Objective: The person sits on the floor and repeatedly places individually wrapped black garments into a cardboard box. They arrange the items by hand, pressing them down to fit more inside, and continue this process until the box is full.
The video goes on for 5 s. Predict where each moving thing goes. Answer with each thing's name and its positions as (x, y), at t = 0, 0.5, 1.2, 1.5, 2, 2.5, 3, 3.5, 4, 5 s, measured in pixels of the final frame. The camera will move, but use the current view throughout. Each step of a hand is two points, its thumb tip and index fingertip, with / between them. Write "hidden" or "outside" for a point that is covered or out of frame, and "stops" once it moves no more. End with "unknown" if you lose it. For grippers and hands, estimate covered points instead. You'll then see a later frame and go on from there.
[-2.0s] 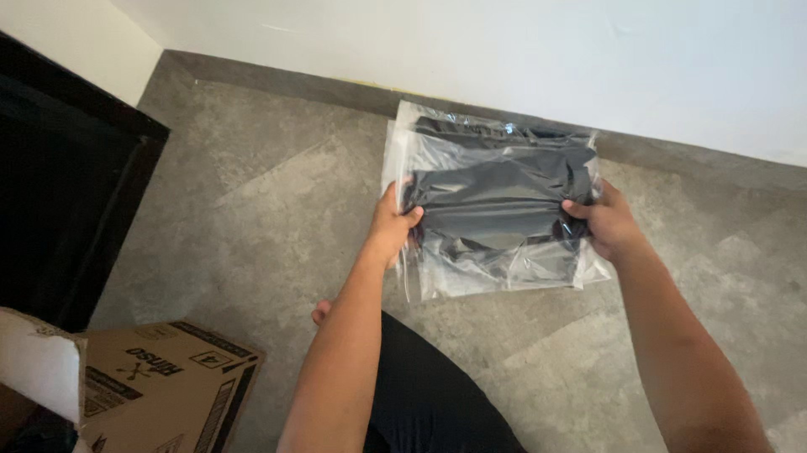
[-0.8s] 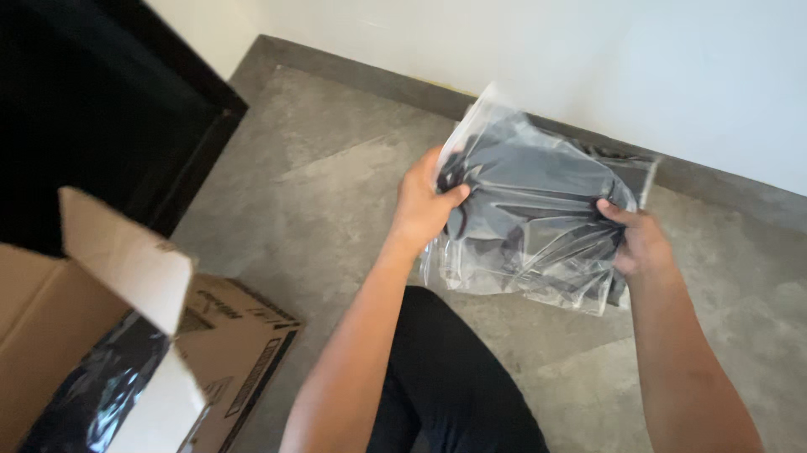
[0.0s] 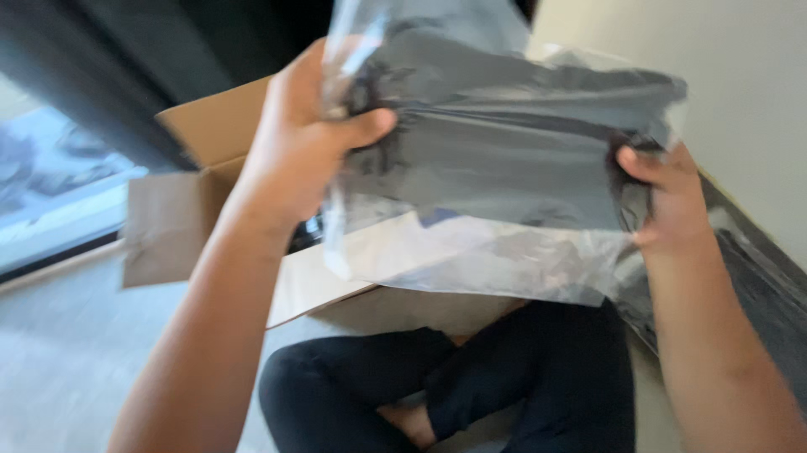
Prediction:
black garment in clear plastic bag: (507, 145) (301, 178) (324, 194) (314, 204) (336, 209) (334, 207) (340, 208) (341, 204) (339, 203) (149, 331)
left hand: (397, 125)/(381, 60) (221, 187)/(217, 182) (269, 216)/(251, 163) (314, 235)/(304, 191) (312, 272)/(325, 206) (313, 275)/(351, 217) (318, 282)/(359, 217) (324, 254)/(347, 217) (337, 228)/(333, 221) (594, 219)/(595, 196)
right hand: (619, 162)/(616, 119) (408, 120)/(408, 83) (391, 167)/(405, 87) (391, 210)/(354, 170) (401, 248)/(360, 198) (434, 230)/(363, 217) (437, 234)/(368, 219) (423, 229)/(387, 211) (408, 208)/(400, 208) (673, 190)/(663, 174)

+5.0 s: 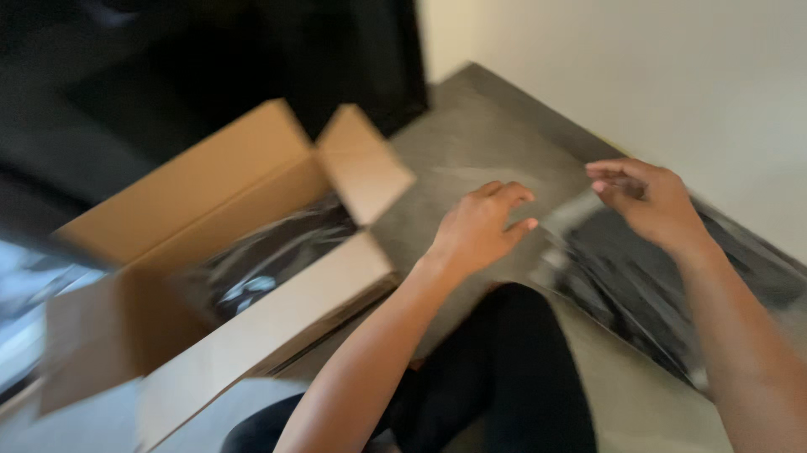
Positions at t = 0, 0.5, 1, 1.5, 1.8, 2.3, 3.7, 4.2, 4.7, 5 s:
black garment in clear plastic bag: (649, 283) (524, 203) (502, 201) (503, 213) (500, 229) (506, 227) (558, 218) (287, 226) (286, 244) (297, 254)
left hand: (532, 230)/(530, 209) (456, 223)/(441, 198) (412, 234)/(391, 223) (408, 242)/(401, 232) (429, 241)/(420, 238) (426, 234)/(424, 221) (473, 184)/(484, 147) (150, 261)/(160, 228) (213, 300)/(162, 269) (231, 289)/(225, 270)
right hand: (599, 192)/(589, 178) (594, 227)/(621, 213) (576, 227)/(606, 200) (565, 222)/(587, 208) (567, 226)/(579, 218) (582, 226)/(597, 200) (653, 250)/(670, 233) (408, 165)/(414, 132) (363, 190)/(358, 162) (359, 216)/(352, 171)

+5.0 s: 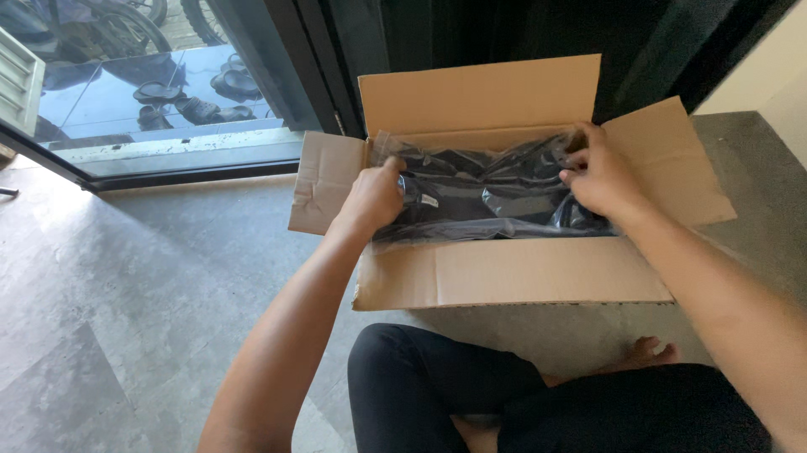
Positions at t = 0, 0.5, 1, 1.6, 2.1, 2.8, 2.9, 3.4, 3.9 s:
black garment in clear plastic bag: (485, 191) (483, 203) (485, 205) (478, 213) (480, 212) (480, 221) (479, 221) (479, 217) (484, 213)
left hand: (400, 195)/(401, 175) (404, 180)/(405, 165) (396, 172)/(396, 166) (409, 259)/(443, 219) (424, 237)/(455, 204) (416, 271)/(461, 221) (415, 269)/(459, 220) stops
right hand: (563, 181)/(579, 132) (553, 178)/(559, 142) (560, 172)/(562, 147) (546, 258)/(533, 246) (559, 255)/(493, 203) (559, 272)/(490, 222) (554, 271)/(490, 219) (545, 260)/(489, 236) (536, 253)/(505, 246)

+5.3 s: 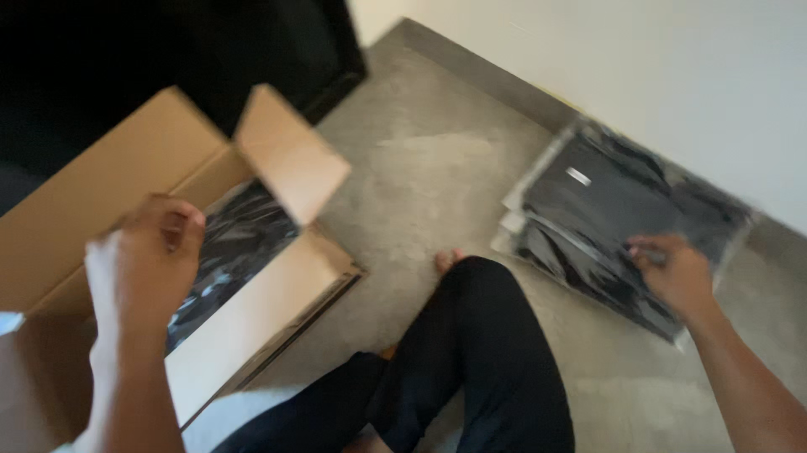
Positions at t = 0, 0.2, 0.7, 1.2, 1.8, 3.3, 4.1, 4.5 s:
black garment in clear plastic bag: (630, 208) (630, 208) (632, 212) (625, 218) (628, 215) (617, 229) (490, 148) (299, 151)
left hand: (195, 228)/(195, 226) (388, 173)/(387, 167) (552, 197)/(530, 176) (527, 210)/(517, 197) (523, 201)/(521, 198) (535, 201)/(526, 199) (439, 102)/(437, 96) (131, 146)/(161, 159)
right hand: (636, 260)/(632, 250) (676, 266)/(683, 256) (687, 269)/(711, 276) (692, 267)/(711, 260) (700, 249)/(720, 240) (689, 255)/(705, 244) (565, 167)/(571, 153) (427, 105)/(418, 99)

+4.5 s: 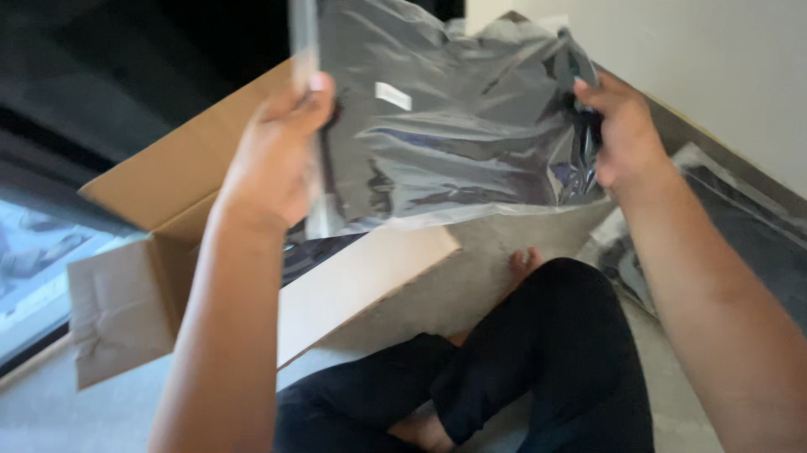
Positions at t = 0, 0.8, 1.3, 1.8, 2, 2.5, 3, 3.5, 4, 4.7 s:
black garment in clear plastic bag: (448, 120) (301, 182) (305, 206) (316, 208) (315, 208) (318, 217) (334, 220) (343, 223) (343, 222) (330, 224)
left hand: (325, 86)/(337, 104) (168, 255)/(153, 237) (224, 264)/(195, 246) (283, 303)/(285, 291) (283, 297)/(290, 294) (265, 282)/(258, 234) (297, 309)/(283, 231) (309, 309)/(294, 234) (303, 304)/(295, 234) (301, 292)/(274, 227)
right hand: (576, 95)/(566, 88) (370, 125)/(365, 99) (343, 178)/(347, 91) (387, 235)/(378, 227) (385, 236)/(383, 233) (346, 222)/(343, 199) (403, 244)/(338, 192) (415, 243)/(345, 196) (385, 251)/(330, 201) (382, 248)/(326, 244)

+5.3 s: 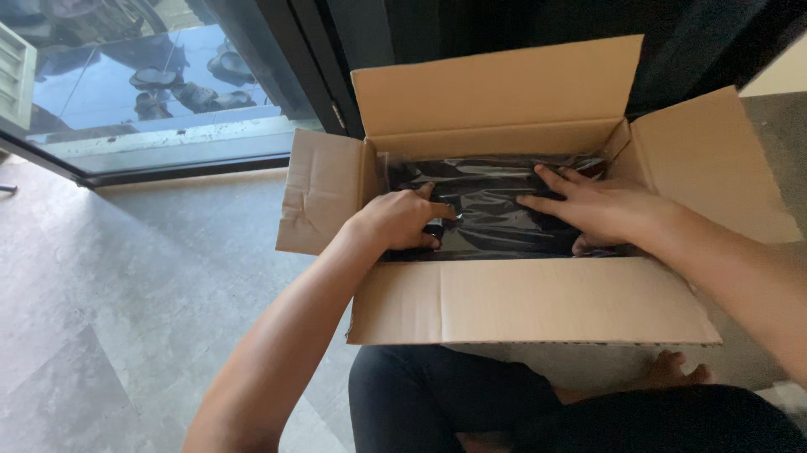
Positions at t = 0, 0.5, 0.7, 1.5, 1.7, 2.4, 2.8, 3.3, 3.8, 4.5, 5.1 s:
black garment in clear plastic bag: (494, 208) (490, 200) (489, 196) (464, 170) stops
left hand: (438, 252)/(457, 225) (446, 249)/(458, 236) (441, 244)/(453, 234) (538, 228)/(534, 200) (681, 245)/(672, 207) outside outside/(789, 392) outside outside outside outside
right hand: (582, 259)/(527, 208) (566, 265)/(527, 240) (560, 251)/(531, 231) (589, 217)/(575, 195) (722, 235)/(707, 205) outside outside outside outside outside outside

